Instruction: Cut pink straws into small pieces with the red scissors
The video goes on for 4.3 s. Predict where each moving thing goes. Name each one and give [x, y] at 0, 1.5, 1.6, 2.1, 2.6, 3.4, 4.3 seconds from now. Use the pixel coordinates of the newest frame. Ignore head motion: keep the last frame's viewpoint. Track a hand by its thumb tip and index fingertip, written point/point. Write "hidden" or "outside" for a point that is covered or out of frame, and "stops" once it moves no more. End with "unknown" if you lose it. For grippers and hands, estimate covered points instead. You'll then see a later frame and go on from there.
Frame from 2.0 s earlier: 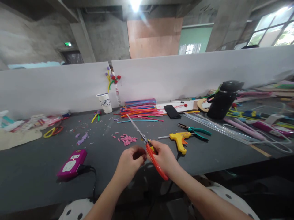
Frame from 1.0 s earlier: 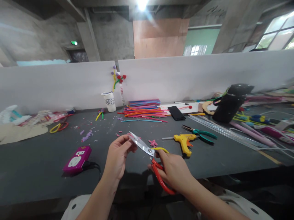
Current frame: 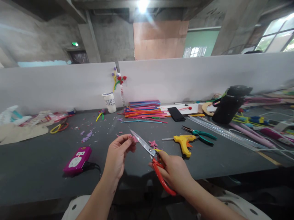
scissors with red and yellow handles: [154, 156] [153, 157] [153, 157] [161, 141] [158, 141] [154, 155] [152, 157]
short pink straw piece: [134, 139] [131, 137] [131, 137] [146, 146] [153, 156] [133, 137] [131, 137]
left hand: [133, 139]/[134, 138] [132, 138]/[132, 137] [132, 138]/[132, 137] [148, 148]/[148, 151] [153, 154]/[154, 155] [133, 140]/[132, 139] [132, 140]/[133, 140]
right hand: [151, 164]/[158, 162] [150, 165]/[158, 164] [150, 165]/[158, 164] [154, 148]/[155, 152] [153, 151]/[156, 152] [152, 165]/[157, 157] [149, 165]/[157, 160]

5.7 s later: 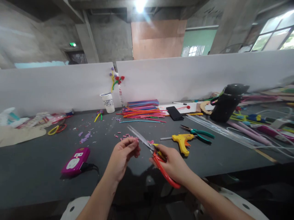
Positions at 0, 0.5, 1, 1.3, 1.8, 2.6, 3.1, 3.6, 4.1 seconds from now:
scissors with red and yellow handles: [154, 152] [156, 141] [159, 141] [155, 151] [150, 155] [147, 155] [148, 155] [148, 155] [153, 149]
short pink straw piece: [136, 141] [151, 156] [143, 146] [136, 139] [129, 137] [124, 135] [124, 136] [125, 137] [130, 137]
left hand: [138, 143]/[138, 145] [151, 155]/[151, 157] [143, 147]/[143, 150] [135, 141]/[134, 142] [131, 141]/[133, 140] [126, 139]/[126, 138] [126, 139]/[126, 137] [126, 138]/[127, 137] [131, 141]/[132, 141]
right hand: [151, 159]/[156, 159] [150, 150]/[152, 151] [150, 148]/[154, 151] [149, 157]/[153, 157] [147, 162]/[155, 159] [146, 164]/[151, 158] [147, 165]/[151, 159] [147, 164]/[152, 160] [149, 156]/[154, 159]

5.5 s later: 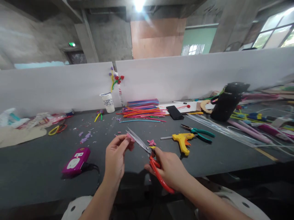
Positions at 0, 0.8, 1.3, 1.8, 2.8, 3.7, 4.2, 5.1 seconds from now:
scissors with red and yellow handles: [151, 155] [150, 157] [150, 157] [151, 158] [152, 155] [158, 138] [152, 155] [151, 156]
short pink straw piece: [129, 137] [127, 137] [127, 137] [127, 136] [131, 138] [152, 155] [132, 139] [129, 138]
left hand: [129, 139]/[130, 138] [128, 139]/[129, 138] [127, 139]/[129, 138] [128, 139]/[129, 137] [130, 140]/[131, 140] [153, 155]/[153, 157] [132, 140]/[132, 140] [129, 140]/[130, 139]
right hand: [147, 164]/[153, 159] [147, 164]/[154, 162] [147, 163]/[154, 163] [147, 164]/[154, 163] [148, 162]/[155, 162] [151, 148]/[151, 149] [148, 162]/[154, 159] [148, 162]/[156, 163]

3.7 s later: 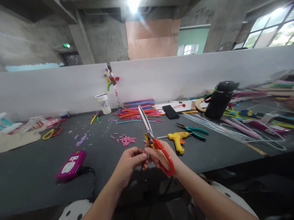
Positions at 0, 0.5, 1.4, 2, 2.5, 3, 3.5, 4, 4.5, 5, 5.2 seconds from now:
scissors with red and yellow handles: [152, 138] [147, 155] [147, 156] [156, 139] [155, 136] [153, 138] [152, 137] [149, 140] [147, 152] [145, 155] [145, 155]
short pink straw piece: [147, 155] [126, 140] [124, 139] [134, 147] hidden hidden hidden hidden hidden hidden hidden
short pink straw piece: hidden hidden hidden hidden hidden [134, 141] [145, 148] [146, 151] [128, 139] [121, 135] [121, 135]
left hand: [147, 155]/[148, 157] [127, 141]/[127, 141] [124, 142]/[125, 140] [138, 148]/[140, 150] [125, 141]/[128, 140] [135, 141]/[136, 143] [146, 149]/[142, 148] [147, 153]/[147, 153] [127, 140]/[127, 139] [122, 139]/[124, 138] [123, 139]/[124, 138]
right hand: [145, 149]/[146, 149] [143, 162]/[150, 159] [144, 163]/[151, 162] [150, 142]/[156, 145] [150, 139]/[156, 143] [149, 142]/[155, 144] [146, 145]/[148, 149] [148, 150]/[149, 150] [144, 163]/[150, 157] stops

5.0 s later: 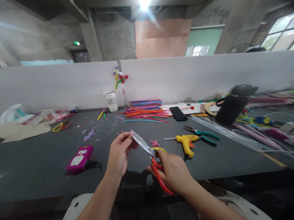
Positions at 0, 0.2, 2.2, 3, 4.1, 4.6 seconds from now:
scissors with red and yellow handles: [153, 155] [154, 155] hidden [159, 140] [155, 154] [155, 155]
short pink straw piece: [131, 133] [131, 133] [141, 138] [155, 155] [133, 135] [133, 135]
left hand: [133, 137]/[134, 136] [133, 137]/[135, 136] [141, 140]/[142, 142] [157, 154]/[155, 155] [134, 137]/[136, 138] [134, 137]/[135, 137]

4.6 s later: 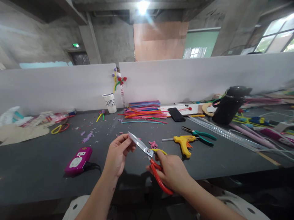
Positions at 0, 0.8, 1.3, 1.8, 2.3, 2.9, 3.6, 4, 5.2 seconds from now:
scissors with red and yellow handles: [153, 156] [156, 149] [158, 141] [156, 140] [152, 155] [152, 155] [153, 154] [160, 138] [154, 155]
short pink straw piece: [131, 136] [138, 139] [154, 155] [148, 148] [133, 137] [131, 136] [132, 136] [153, 151] [132, 138]
left hand: [132, 139]/[133, 138] [139, 142]/[139, 143] [154, 155]/[155, 158] [149, 149]/[148, 150] [133, 140]/[134, 139] [132, 140]/[134, 138] [133, 138]/[133, 137] [154, 153]/[155, 157] [134, 140]/[136, 140]
right hand: [150, 164]/[155, 159] [152, 155]/[157, 159] [155, 151]/[156, 153] [152, 152]/[155, 152] [149, 166]/[155, 158] [148, 165]/[154, 158] [149, 161]/[156, 163] [154, 147]/[154, 149] [152, 166]/[157, 158]

